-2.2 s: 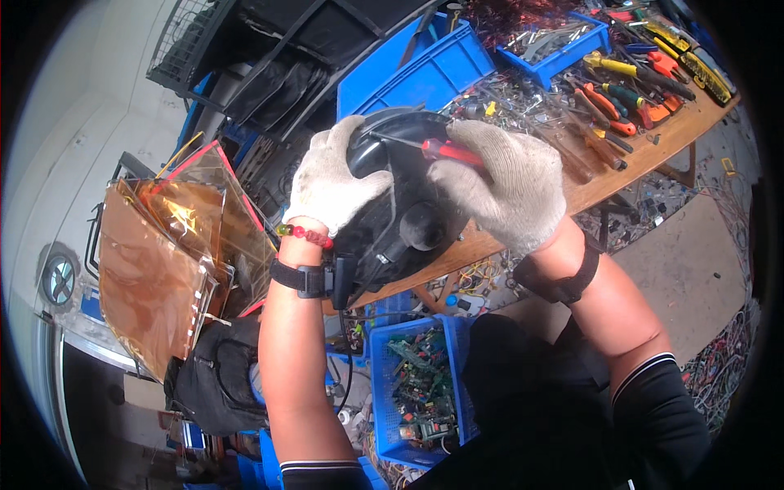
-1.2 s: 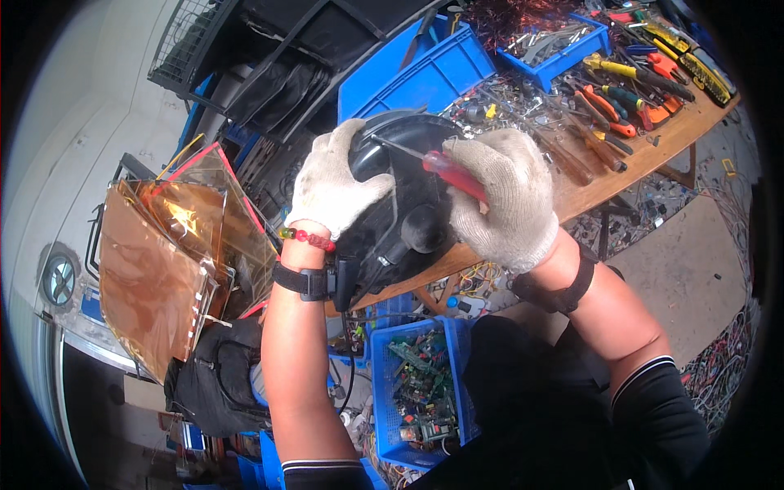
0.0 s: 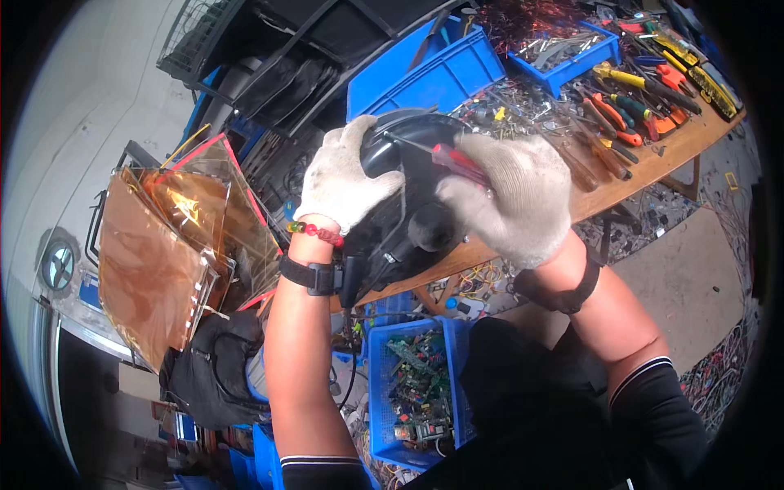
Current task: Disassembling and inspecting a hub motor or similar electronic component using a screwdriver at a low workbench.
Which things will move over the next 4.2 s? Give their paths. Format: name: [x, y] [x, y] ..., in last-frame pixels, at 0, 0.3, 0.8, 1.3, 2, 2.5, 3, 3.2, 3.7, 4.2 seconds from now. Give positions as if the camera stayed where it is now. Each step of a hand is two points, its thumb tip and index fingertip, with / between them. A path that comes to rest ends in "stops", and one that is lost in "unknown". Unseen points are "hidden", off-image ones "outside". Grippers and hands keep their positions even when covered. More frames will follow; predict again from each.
red-handled screwdriver: [446, 154] [448, 149] [454, 153] [448, 148] [457, 143] [462, 130] [463, 127] [467, 128] [471, 131] [494, 131]
right hand: [455, 183]/[465, 137] [467, 179]/[464, 130] [464, 175]/[466, 121] [470, 158]/[466, 110] [472, 154]/[469, 108] [487, 136]/[480, 92] [489, 125]/[480, 81] [489, 122]/[486, 76] [482, 129]/[489, 86] [515, 140]/[520, 117]

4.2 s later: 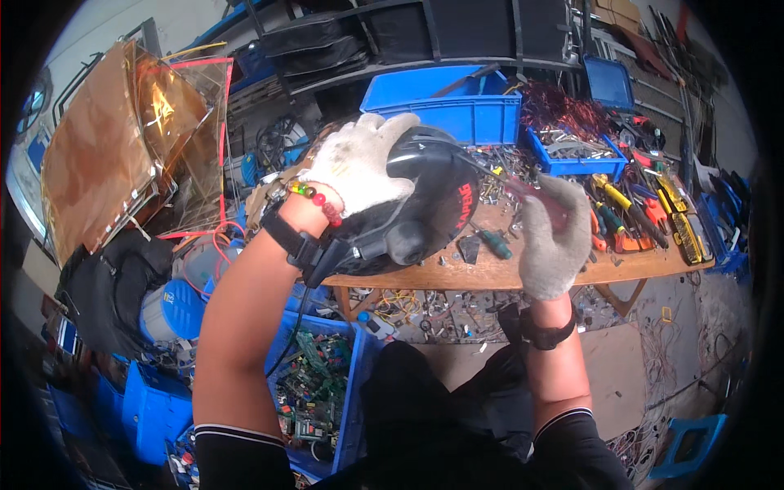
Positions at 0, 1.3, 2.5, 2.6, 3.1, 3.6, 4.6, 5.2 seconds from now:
black round XAPENG hose reel: [402, 201] [401, 206] [426, 204] [424, 204] [421, 206] [404, 209] [409, 209] [396, 218]
red-handled screwdriver: [514, 186] hidden [551, 191] [544, 190] [553, 247] [521, 216] [501, 215] [492, 223]
left hand: [405, 186]/[407, 124] [393, 189]/[400, 123] [450, 181]/[439, 135] [455, 178]/[451, 128] [451, 191]/[454, 159] [438, 179]/[439, 142] [451, 184]/[458, 149] [442, 204]/[456, 171]
right hand: [527, 201]/[541, 186] [464, 248]/[474, 244] [558, 187]/[568, 180] [546, 197]/[552, 188] [562, 241]/[565, 242] [528, 226]/[532, 219] [507, 225]/[495, 225] [496, 241]/[496, 243]

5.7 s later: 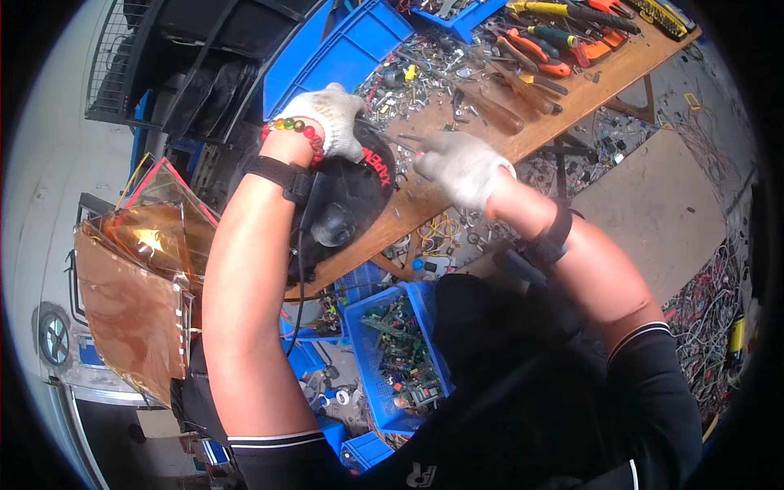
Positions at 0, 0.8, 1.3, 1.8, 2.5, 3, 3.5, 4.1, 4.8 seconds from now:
right hand: [422, 160]/[418, 167] [423, 163]/[430, 142] [418, 161]/[426, 133] [415, 160]/[422, 129] [418, 162]/[416, 130] [422, 148]/[425, 114] [421, 156]/[426, 126] [421, 149]/[428, 119] [425, 164]/[431, 127]

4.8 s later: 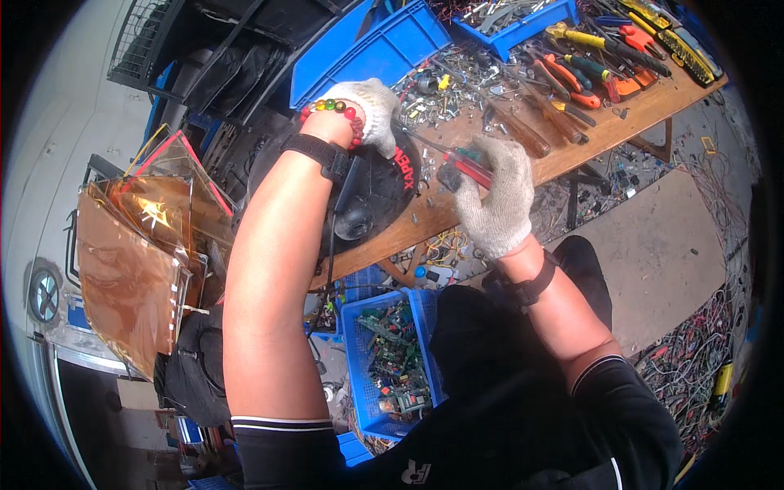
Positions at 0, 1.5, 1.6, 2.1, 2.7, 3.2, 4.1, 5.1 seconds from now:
black round XAPENG hose reel: [345, 186] [340, 175] [335, 178] [315, 185] [305, 193] [305, 194] [309, 191] [312, 195]
red-handled screwdriver: [458, 160] [397, 127] [404, 133] [369, 154] [379, 154] [380, 150] [397, 153] [411, 171]
left hand: [385, 152]/[387, 116] [340, 144]/[321, 108] [332, 148]/[311, 112] [304, 164]/[271, 135] [300, 179]/[268, 154] [296, 178]/[264, 155] [308, 181]/[266, 139] [309, 184]/[268, 145]
right hand: [462, 173]/[475, 137] [408, 133]/[408, 108] [415, 145]/[417, 117] [384, 159]/[395, 124] [400, 145]/[407, 120] [397, 146]/[400, 132] [427, 151]/[425, 126] [431, 171]/[423, 148]

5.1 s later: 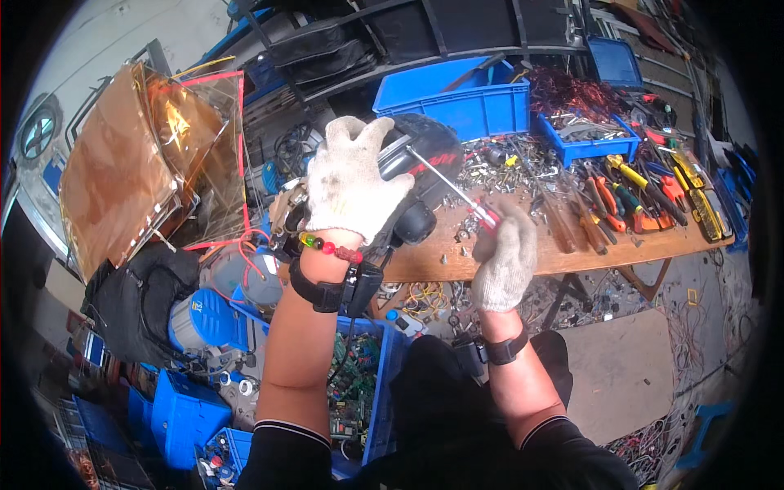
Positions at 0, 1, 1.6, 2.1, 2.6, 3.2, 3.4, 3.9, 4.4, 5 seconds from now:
black round XAPENG hose reel: [398, 191] [401, 187] [401, 191] [405, 195] [372, 189] [351, 200] [346, 198] [381, 209] [407, 217] [411, 219]
red-handled screwdriver: [484, 216] [480, 209] [500, 162] [440, 171] [503, 186] hidden hidden hidden [523, 218] [508, 253]
green-handled screwdriver: hidden hidden hidden [512, 228] [512, 228] [512, 228] [503, 225] [523, 212] [515, 210] [528, 219]
left hand: [401, 181]/[386, 127] [389, 186]/[370, 128] [400, 190]/[381, 131] [416, 188]/[403, 139] [363, 180]/[333, 133] [332, 189]/[303, 122] [329, 177]/[296, 116] [333, 194]/[316, 180] [346, 211]/[346, 209] [343, 251]/[355, 243]
right hand: [502, 222]/[500, 202] [486, 223]/[500, 205] [482, 164]/[479, 163] [423, 169]/[434, 164] [479, 190]/[490, 189] [524, 196]/[534, 199] [508, 232]/[521, 227] [528, 216]/[536, 210] [512, 223]/[524, 222] [490, 258]/[497, 253]

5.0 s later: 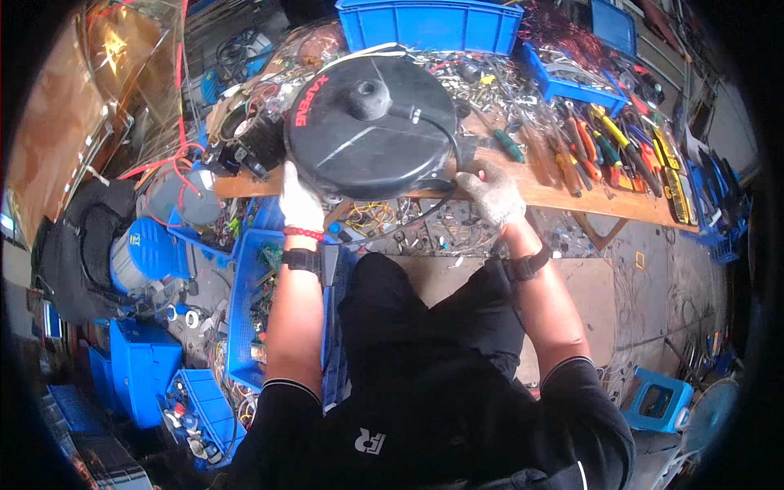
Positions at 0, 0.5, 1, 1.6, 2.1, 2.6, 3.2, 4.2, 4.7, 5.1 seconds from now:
red-handled screwdriver: [478, 175] [477, 167] [494, 166] [454, 183] [443, 184] [441, 195] [452, 200] [418, 214] [425, 231] [432, 235]
left hand: [289, 159]/[302, 149] [323, 175]/[320, 158] [314, 161]/[308, 155] [314, 171]/[326, 158] [415, 188]/[430, 185] [418, 200]/[425, 192] [394, 208]/[401, 195] [375, 206]/[391, 197] [391, 211]/[399, 201] [394, 218]/[402, 211]
right hand: [459, 177]/[465, 173] [459, 167]/[460, 175] [468, 158]/[480, 145] [434, 192]/[446, 181] [419, 193]/[430, 179] [415, 200]/[428, 193] [422, 200]/[434, 200] [398, 211]/[407, 200] [405, 223]/[413, 207] [411, 227]/[418, 209]

